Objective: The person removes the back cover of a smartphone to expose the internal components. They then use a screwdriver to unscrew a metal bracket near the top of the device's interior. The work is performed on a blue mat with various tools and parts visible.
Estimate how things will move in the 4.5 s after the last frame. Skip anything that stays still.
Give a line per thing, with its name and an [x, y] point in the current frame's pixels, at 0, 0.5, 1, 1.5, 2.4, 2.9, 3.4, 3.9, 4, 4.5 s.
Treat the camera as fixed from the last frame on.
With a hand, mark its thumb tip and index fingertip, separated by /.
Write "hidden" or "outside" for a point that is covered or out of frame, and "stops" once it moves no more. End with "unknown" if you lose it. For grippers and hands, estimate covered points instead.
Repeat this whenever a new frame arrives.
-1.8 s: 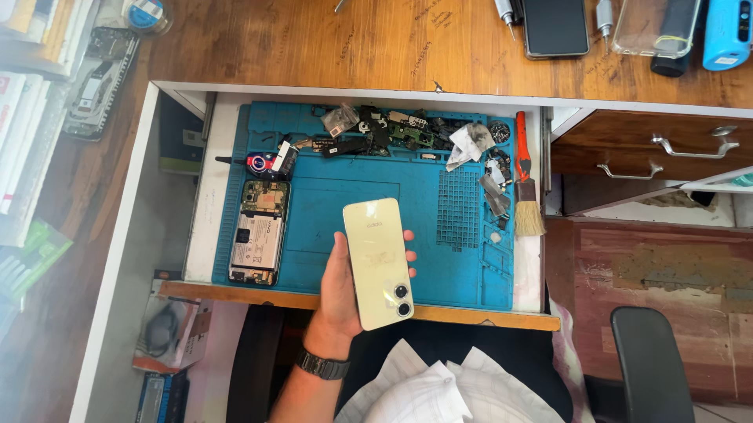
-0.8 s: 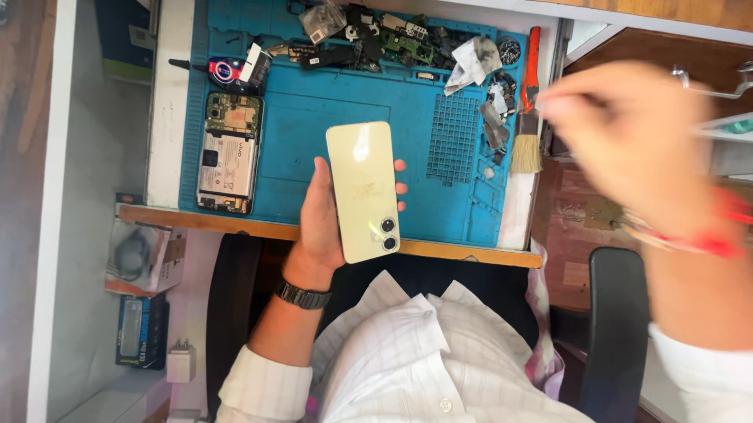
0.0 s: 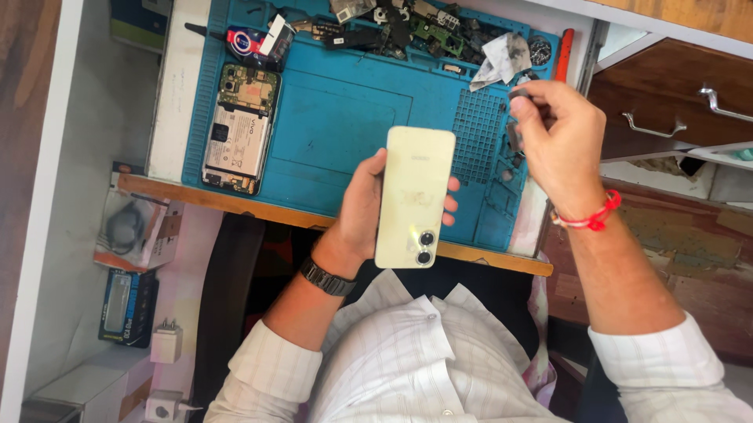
smartphone body: [414, 197] [419, 210] [418, 210] [417, 212] [423, 222] [426, 226] [425, 231] [420, 228] [422, 227] [411, 220]
cream phone back cover with gray inside: [414, 197] [419, 210] [418, 210] [417, 212] [423, 222] [426, 226] [425, 232] [418, 232] [420, 231] [406, 241]
small thin metal pry tool: [519, 95] [455, 145] [456, 141] [453, 144] [453, 149] [455, 152] [453, 169] hidden hidden hidden
black dual camera lens cover: [425, 248] [419, 262] [417, 262] [418, 263] [420, 271] [413, 276] [404, 276] [403, 274] [410, 273] [410, 268]
left hand: [385, 149]/[446, 156] [407, 162]/[459, 178] [408, 162]/[459, 178] [411, 161]/[461, 177] [423, 163]/[460, 199] [429, 168]/[464, 205] [438, 174]/[467, 212] [430, 180]/[467, 179] [427, 180]/[460, 166] [420, 169]/[458, 161]
right hand: [513, 100]/[514, 92] [448, 147]/[447, 135] [449, 144]/[447, 132] [448, 147]/[446, 134] [453, 154]/[449, 146] [460, 154]/[453, 148] [463, 172]/[452, 163] [456, 170]/[438, 160] [454, 172]/[437, 163] [446, 206]/[448, 196]

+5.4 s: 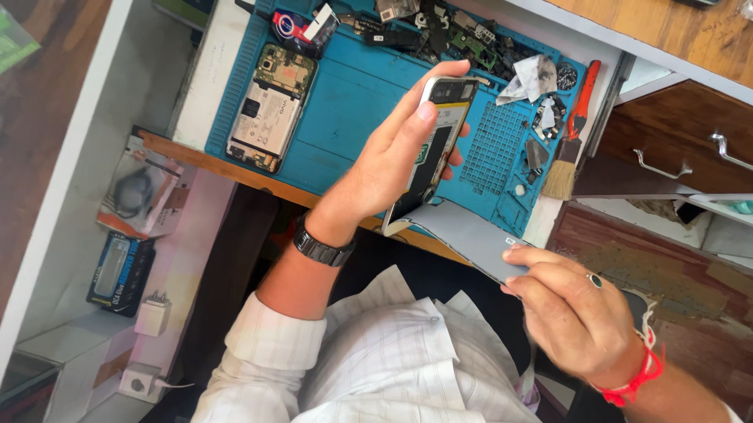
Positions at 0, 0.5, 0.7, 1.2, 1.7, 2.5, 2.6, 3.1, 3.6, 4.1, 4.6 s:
smartphone body: [432, 153] [427, 145] [433, 149] [434, 147] [442, 150] [394, 106] [390, 104] [289, 82] [325, 143] [350, 149] [358, 148]
cream phone back cover with gray inside: [465, 239] [454, 238] [450, 242] [449, 245] [451, 239] [446, 235] [446, 233] [454, 146] [418, 130] [424, 136] [424, 136]
small thin metal pry tool: hidden hidden hidden hidden hidden hidden hidden hidden [480, 149] [466, 190] [466, 190]
black dual camera lens cover: [422, 223] [419, 191] [419, 194] [417, 195] [410, 184] [398, 166] [395, 163] [343, 127] [369, 180] [382, 185] [386, 187]
left hand: [427, 107]/[460, 68] [430, 99]/[467, 66] [446, 107]/[481, 83] [457, 108]/[498, 88] [469, 121]/[495, 80] [371, 60]/[408, 21] [366, 59]/[399, 18] [212, 40]/[303, 23] [261, 104]/[302, 67] [303, 102]/[334, 78] [317, 93]/[345, 76]
right hand: [523, 273]/[520, 275] [510, 273]/[508, 276] [509, 274]/[506, 277] [511, 274]/[511, 278] [510, 264]/[512, 270] [509, 269]/[508, 274] [511, 269]/[508, 274] [495, 202]/[495, 201] [478, 163]/[479, 147] [386, 104]/[378, 96] [448, 39]/[448, 38]

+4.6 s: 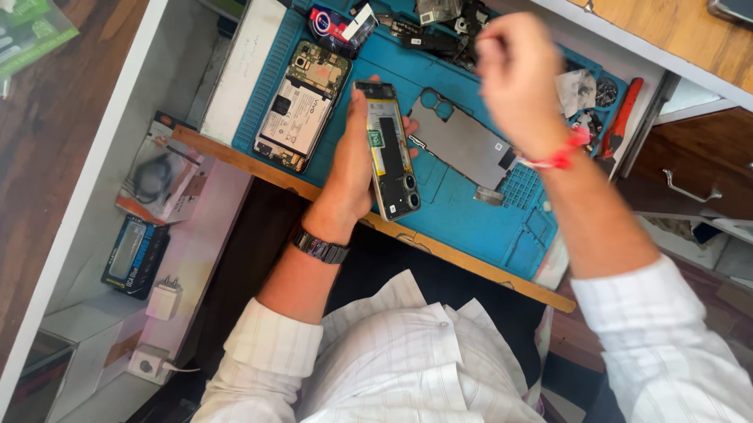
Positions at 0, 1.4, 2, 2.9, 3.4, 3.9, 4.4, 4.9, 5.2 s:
smartphone body: [387, 150] [393, 153] [397, 157] [432, 150] [438, 152] [439, 153] [443, 156] stops
small thin metal pry tool: [488, 196] [488, 196] [488, 196] [507, 193] [490, 192] [486, 197] stops
black dual camera lens cover: [412, 192] [431, 196] [433, 192] [462, 207] [467, 209] [467, 207] [467, 211] stops
left hand: [352, 92]/[379, 75] [329, 109]/[380, 72] [336, 114]/[404, 100] [457, 197]/[452, 142] [459, 201]/[450, 141] [460, 202]/[445, 146] [463, 203]/[447, 142] [458, 188]/[451, 141] [461, 190]/[450, 143]
right hand: [491, 45]/[491, 45] [711, 209]/[695, 218] [554, 216]/[556, 208] [526, 195]/[510, 188] [496, 200]/[500, 182] [487, 208]/[493, 186] [493, 203]/[485, 188] [487, 204]/[478, 193] [488, 211]/[482, 194]

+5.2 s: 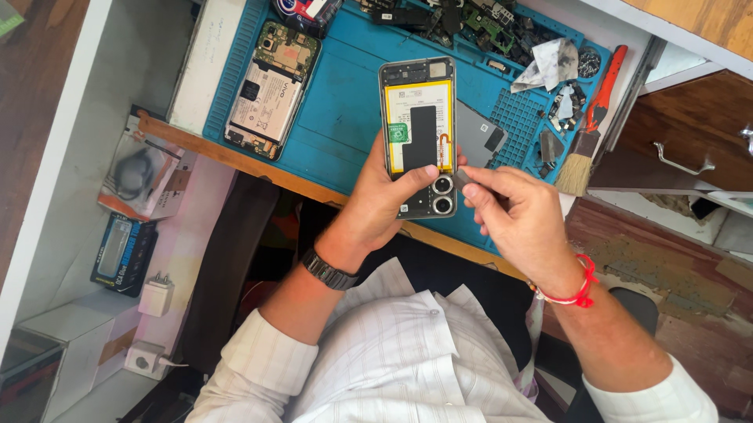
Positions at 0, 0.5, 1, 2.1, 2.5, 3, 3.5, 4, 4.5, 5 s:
smartphone body: [419, 137] [416, 137] [421, 140] [420, 138] [420, 135] [393, 124] [359, 117] [354, 105] [364, 89] [362, 92]
small thin metal pry tool: [465, 177] [463, 187] [462, 191] [457, 202] [459, 196] [498, 160] [487, 122] [476, 87] hidden hidden
black dual camera lens cover: [442, 195] [441, 193] [441, 197] [441, 195] [444, 191] [438, 164] [433, 138] [427, 124] [442, 96] [419, 83]
left hand: [437, 170]/[426, 121] [436, 167]/[424, 121] [438, 169]/[428, 122] [437, 168]/[429, 120] [440, 167]/[425, 118] [397, 131]/[395, 105] [358, 111]/[362, 99] [357, 104]/[356, 90] [354, 78]/[367, 67] [347, 74]/[372, 69]
right hand: [469, 191]/[462, 174] [469, 200]/[462, 181] [467, 194]/[459, 194] [464, 205]/[455, 207] [455, 199]/[455, 202] [490, 170]/[496, 163] [462, 134]/[443, 126] [420, 131]/[439, 112] [431, 96]/[431, 86] [421, 100]/[427, 80]

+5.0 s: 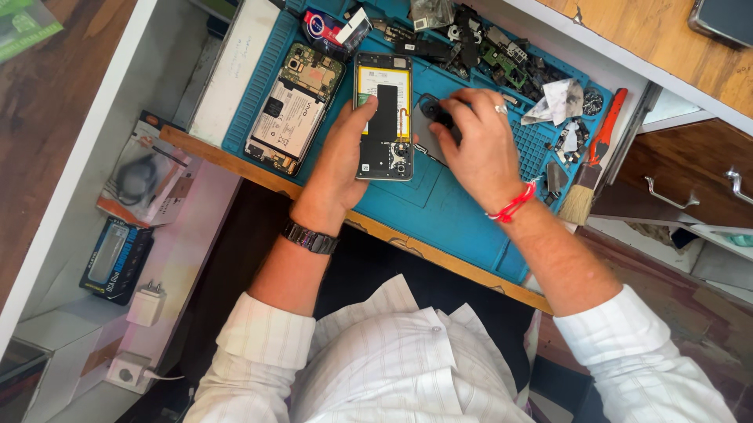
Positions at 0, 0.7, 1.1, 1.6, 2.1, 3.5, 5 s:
left hand: [372, 99]/[394, 97] [381, 112]/[392, 106] stops
right hand: [437, 128]/[444, 110] [432, 117]/[440, 108] [431, 115]/[440, 106] [429, 117]/[435, 103] [438, 112]/[440, 96] [433, 113]/[437, 94] [461, 115]/[460, 72]

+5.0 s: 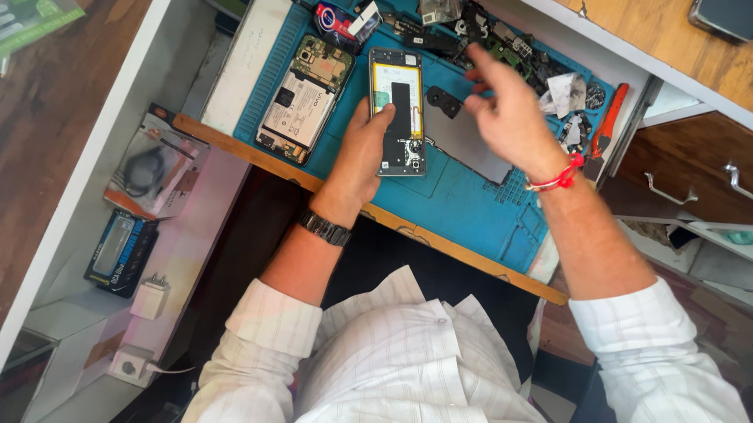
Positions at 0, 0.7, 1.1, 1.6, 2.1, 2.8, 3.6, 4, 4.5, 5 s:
smartphone body: [398, 113] [397, 113] [398, 113] [396, 111] [384, 122] [355, 119] [430, 152] [465, 170] [469, 180] [468, 200]
cream phone back cover with gray inside: [467, 137] [467, 137] [467, 137] [467, 137] [491, 145] [471, 138] [503, 142] stops
small thin metal pry tool: hidden [451, 99] [453, 92] hidden hidden hidden [483, 149] [535, 117] [533, 134] [529, 153]
black dual camera lens cover: [444, 101] [443, 98] [442, 94] [439, 102] [432, 109] [431, 114] [441, 114] [448, 115] stops
left hand: [391, 108]/[402, 100] [390, 106]/[401, 96] [391, 106]/[400, 97] [387, 103]/[399, 91] [377, 120]/[385, 97] [324, 109]/[362, 93] [374, 118]/[456, 127] [412, 131]/[490, 144] [426, 150]/[484, 154] [435, 161]/[487, 174]
right hand: [467, 109]/[466, 67] [456, 101]/[451, 91] [451, 98]/[450, 85] [440, 102]/[443, 88] [425, 117]/[427, 100] [446, 141]/[447, 117] [495, 150]/[486, 136] [530, 131]/[535, 102] [532, 135]/[544, 129] [534, 155]/[541, 150]

